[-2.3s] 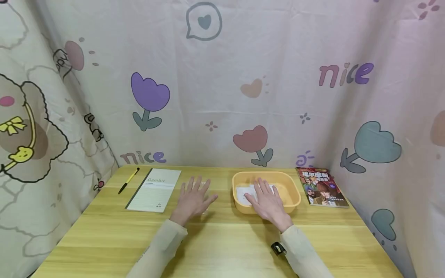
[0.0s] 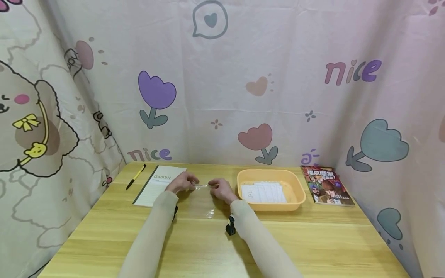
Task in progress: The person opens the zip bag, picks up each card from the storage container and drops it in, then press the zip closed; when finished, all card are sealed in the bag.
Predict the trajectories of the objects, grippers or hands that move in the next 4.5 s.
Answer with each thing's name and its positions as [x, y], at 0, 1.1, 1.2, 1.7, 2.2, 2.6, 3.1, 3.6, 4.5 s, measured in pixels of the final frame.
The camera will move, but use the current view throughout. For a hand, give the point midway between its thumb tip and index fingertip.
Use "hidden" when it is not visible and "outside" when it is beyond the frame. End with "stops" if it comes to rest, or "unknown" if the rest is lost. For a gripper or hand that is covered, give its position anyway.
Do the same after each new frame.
clear plastic zip bag: [201, 201] [200, 201] [202, 200] [213, 197] [223, 190] [229, 182] [230, 182] [230, 184] [229, 187]
left hand: [191, 187] [202, 183] [204, 182] [213, 179] [218, 182] stops
right hand: [204, 189] [209, 191] [211, 191] [220, 193] [224, 188] [222, 190] [223, 189] [230, 184] [228, 183]

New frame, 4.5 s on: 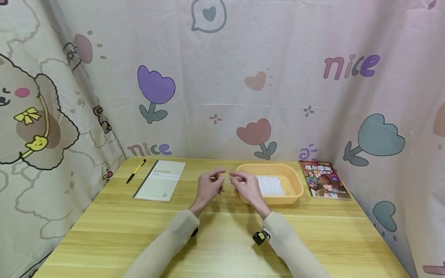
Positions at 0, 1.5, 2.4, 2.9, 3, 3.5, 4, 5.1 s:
right hand: [226, 177] [231, 178] [226, 175] [227, 170] [230, 168] [239, 170] [247, 177] [249, 186]

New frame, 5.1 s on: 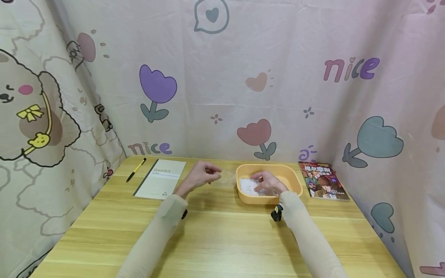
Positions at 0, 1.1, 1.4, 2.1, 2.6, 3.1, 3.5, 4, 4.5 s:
white card with small drawing: [250, 187] [251, 183] [251, 180] [252, 163] [244, 154] [239, 154] [235, 157] [234, 160] [234, 162]
right hand: [249, 186] [249, 179] [250, 174] [255, 157] [248, 150] [242, 148] [239, 151] [237, 154] [235, 155]

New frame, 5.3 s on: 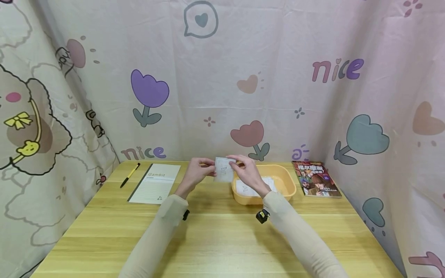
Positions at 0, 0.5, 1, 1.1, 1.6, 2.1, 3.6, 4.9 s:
white card with small drawing: [224, 169] [223, 173] [223, 174] [223, 174] [222, 174] [220, 176] stops
right hand: [223, 161] [222, 165] [220, 170] [221, 169] [224, 168] [225, 166] [243, 182] [244, 182]

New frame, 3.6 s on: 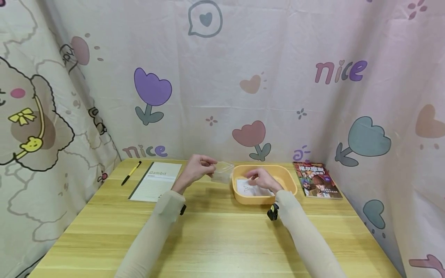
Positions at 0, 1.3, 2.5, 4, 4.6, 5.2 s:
white card with small drawing: [245, 187] [247, 184] [249, 168] [233, 150] [229, 158] [226, 165]
right hand: [244, 182] [245, 182] [251, 163] [238, 145] [231, 151] [229, 156]

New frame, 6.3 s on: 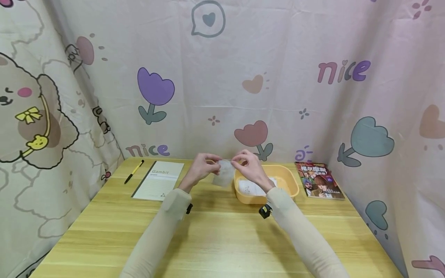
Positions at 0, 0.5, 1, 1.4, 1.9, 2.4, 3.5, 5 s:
right hand: [227, 163] [230, 162] [234, 163] [238, 166] [243, 173] [245, 186] [245, 187] [245, 181]

